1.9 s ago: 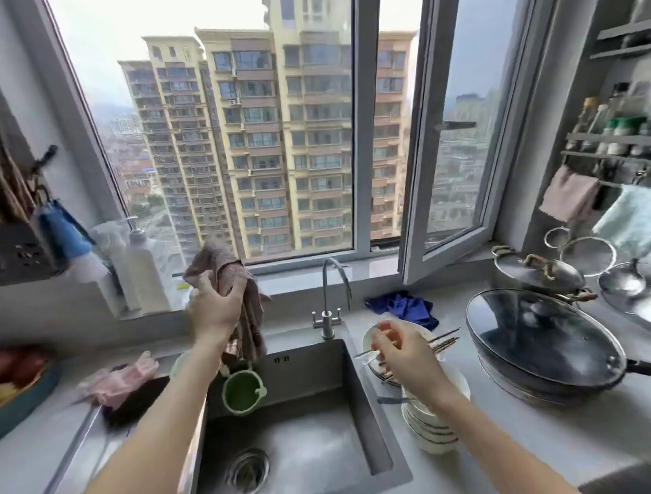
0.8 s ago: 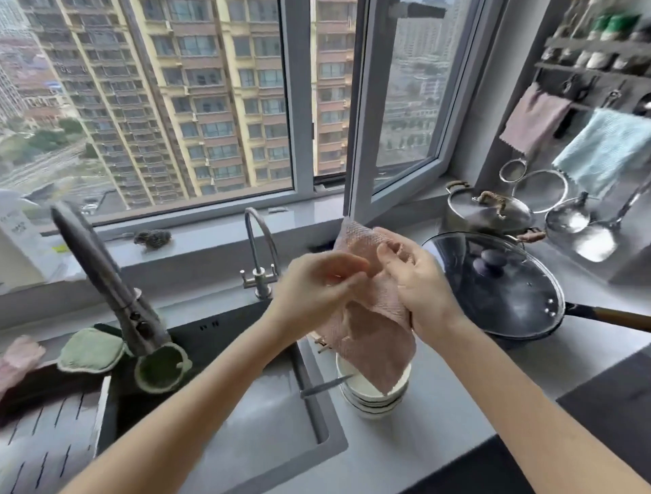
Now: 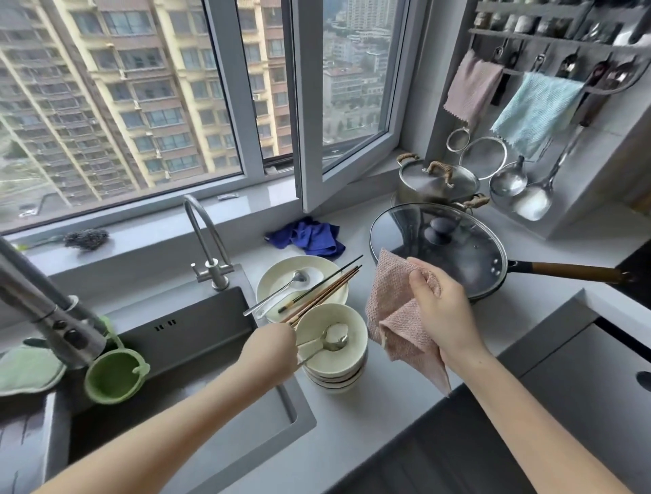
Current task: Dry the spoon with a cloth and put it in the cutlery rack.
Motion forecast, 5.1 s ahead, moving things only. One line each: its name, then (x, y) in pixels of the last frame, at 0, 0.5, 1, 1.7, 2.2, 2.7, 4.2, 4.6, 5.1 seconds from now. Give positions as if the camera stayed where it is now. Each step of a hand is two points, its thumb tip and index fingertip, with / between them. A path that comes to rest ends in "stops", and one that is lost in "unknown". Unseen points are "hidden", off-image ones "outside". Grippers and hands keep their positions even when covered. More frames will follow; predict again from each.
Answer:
pink-brown drying cloth: (400, 314) (341, 285) (341, 257) (225, 266) outside outside outside outside outside
metal spoon: (321, 339) (317, 301) (290, 293) (154, 319) outside outside outside outside hidden
left hand: (280, 345)/(286, 357) (304, 315)/(311, 331) (263, 335)/(276, 353) (128, 371)/(131, 394) outside outside unknown
right hand: (410, 269)/(404, 255) (329, 266)/(333, 240) (345, 213)/(346, 218) (221, 220)/(222, 225) outside outside outside outside outside

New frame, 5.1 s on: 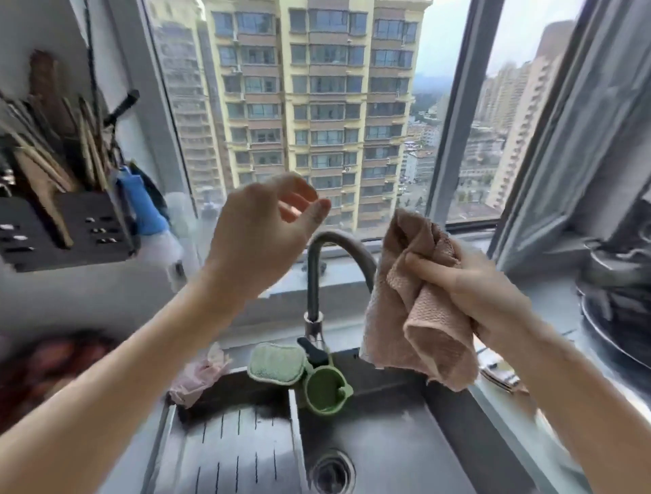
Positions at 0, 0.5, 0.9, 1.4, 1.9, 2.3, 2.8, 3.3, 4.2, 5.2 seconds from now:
pink-brown drying cloth: (417, 311) outside outside (630, 421) (550, 408) (483, 430) (482, 409) (484, 394) (473, 441) (307, 320)
metal spoon: outside outside outside outside (568, 385) (517, 403) (504, 391) (514, 402) outside (172, 225)
left hand: (331, 196)/(322, 197) (609, 385)/(587, 391) (576, 414)/(579, 427) (559, 406)/(554, 424) (472, 400)/(462, 415) (452, 408)/(444, 425) (444, 429)/(466, 440) (456, 425)/(470, 440) (459, 359)/(453, 368) (92, 158)/(101, 169)
right hand: (401, 261)/(399, 249) outside outside (637, 375)/(614, 367) (566, 360)/(567, 369) (474, 392)/(471, 378) (495, 377)/(492, 374) (497, 374)/(501, 378) (466, 382)/(463, 385) (296, 279)/(307, 273)

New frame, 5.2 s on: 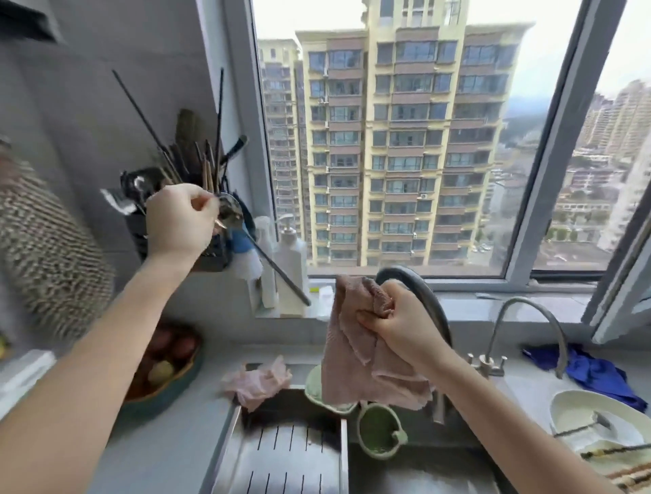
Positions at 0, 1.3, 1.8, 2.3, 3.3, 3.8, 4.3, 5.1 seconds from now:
pink-brown drying cloth: (361, 351) (239, 269) (299, 281) outside outside outside outside (551, 400)
metal spoon: (259, 252) (115, 171) (117, 177) hidden hidden hidden hidden hidden
metal spoon: (582, 427) (582, 427) (582, 427) (582, 427) (598, 410) outside (596, 425) (525, 378)
left hand: (211, 195)/(215, 203) (90, 133)/(95, 136) (179, 150)/(177, 140) (568, 322)/(569, 319) (571, 401)/(576, 408) (643, 405)/(633, 420) (565, 419)/(571, 445) (529, 387)/(529, 419)
right hand: (356, 310)/(366, 306) (225, 252)/(232, 239) (292, 259)/(298, 244) (632, 461)/(635, 436) outside outside outside (552, 379)/(541, 377)

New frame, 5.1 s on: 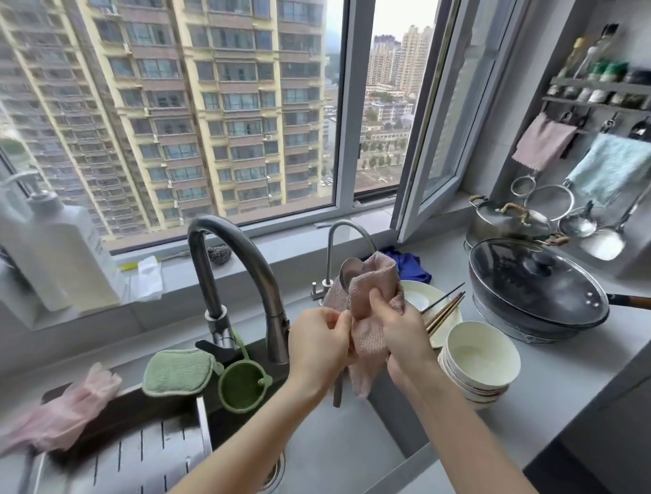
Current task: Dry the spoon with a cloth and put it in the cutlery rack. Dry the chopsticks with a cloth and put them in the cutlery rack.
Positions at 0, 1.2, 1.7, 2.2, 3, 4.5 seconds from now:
pink-brown drying cloth: (368, 311) (116, 337) outside outside (250, 338) (540, 346)
metal spoon: (346, 300) outside outside outside hidden hidden
brown wooden chopsticks: (444, 314) (444, 314) (444, 314) (444, 314) (444, 314) (455, 306)
left hand: (350, 307)/(353, 335) outside unknown
right hand: (367, 292)/(360, 292) (72, 292)/(78, 284) outside outside (253, 237)/(229, 262) (541, 297)/(525, 295)

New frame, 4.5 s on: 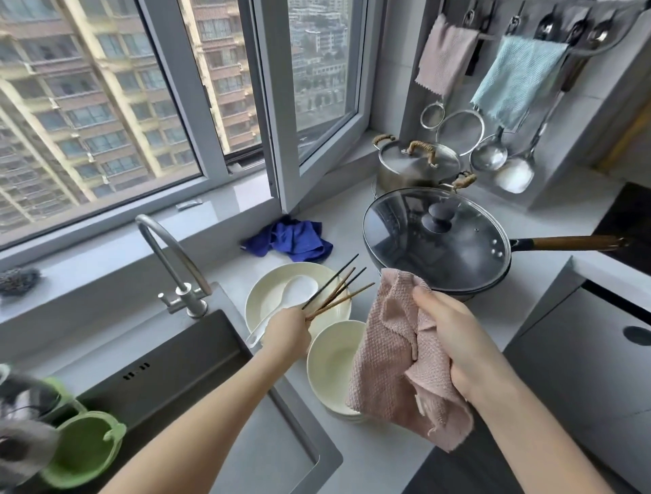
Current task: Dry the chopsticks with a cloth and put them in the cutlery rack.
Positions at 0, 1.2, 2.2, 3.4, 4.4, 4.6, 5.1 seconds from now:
pink-brown drying cloth: (405, 359) (241, 341) (42, 450) outside outside outside outside
brown wooden chopsticks: (331, 298) (235, 293) outside hidden hidden hidden hidden
left hand: (299, 322)/(301, 334) (224, 311)/(212, 356) outside outside unknown
right hand: (408, 288)/(390, 287) (247, 283)/(246, 288) (16, 385)/(17, 382) outside unknown

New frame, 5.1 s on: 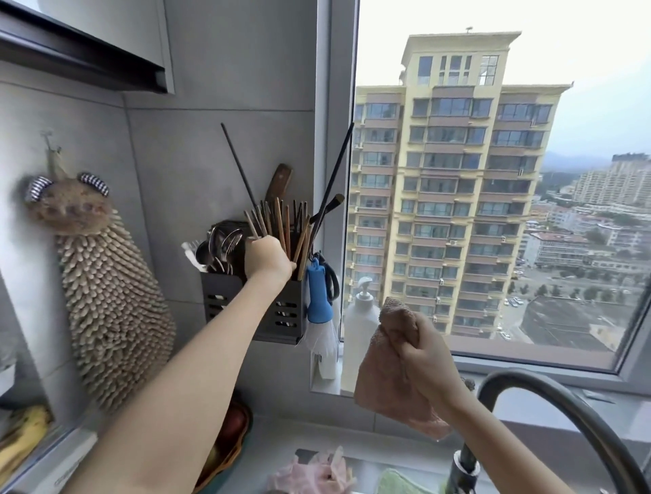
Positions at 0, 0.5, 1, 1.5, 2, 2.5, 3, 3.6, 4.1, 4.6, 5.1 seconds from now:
pink-brown drying cloth: (393, 372) (553, 461) outside outside outside outside outside outside outside outside outside
brown wooden chopsticks: (281, 232) (309, 255) hidden hidden hidden hidden hidden hidden hidden hidden hidden
left hand: (296, 260)/(276, 262) (445, 288)/(442, 301) outside outside outside outside outside outside outside outside outside
right hand: (393, 336)/(388, 323) (567, 400)/(553, 384) outside outside outside outside outside outside outside outside outside

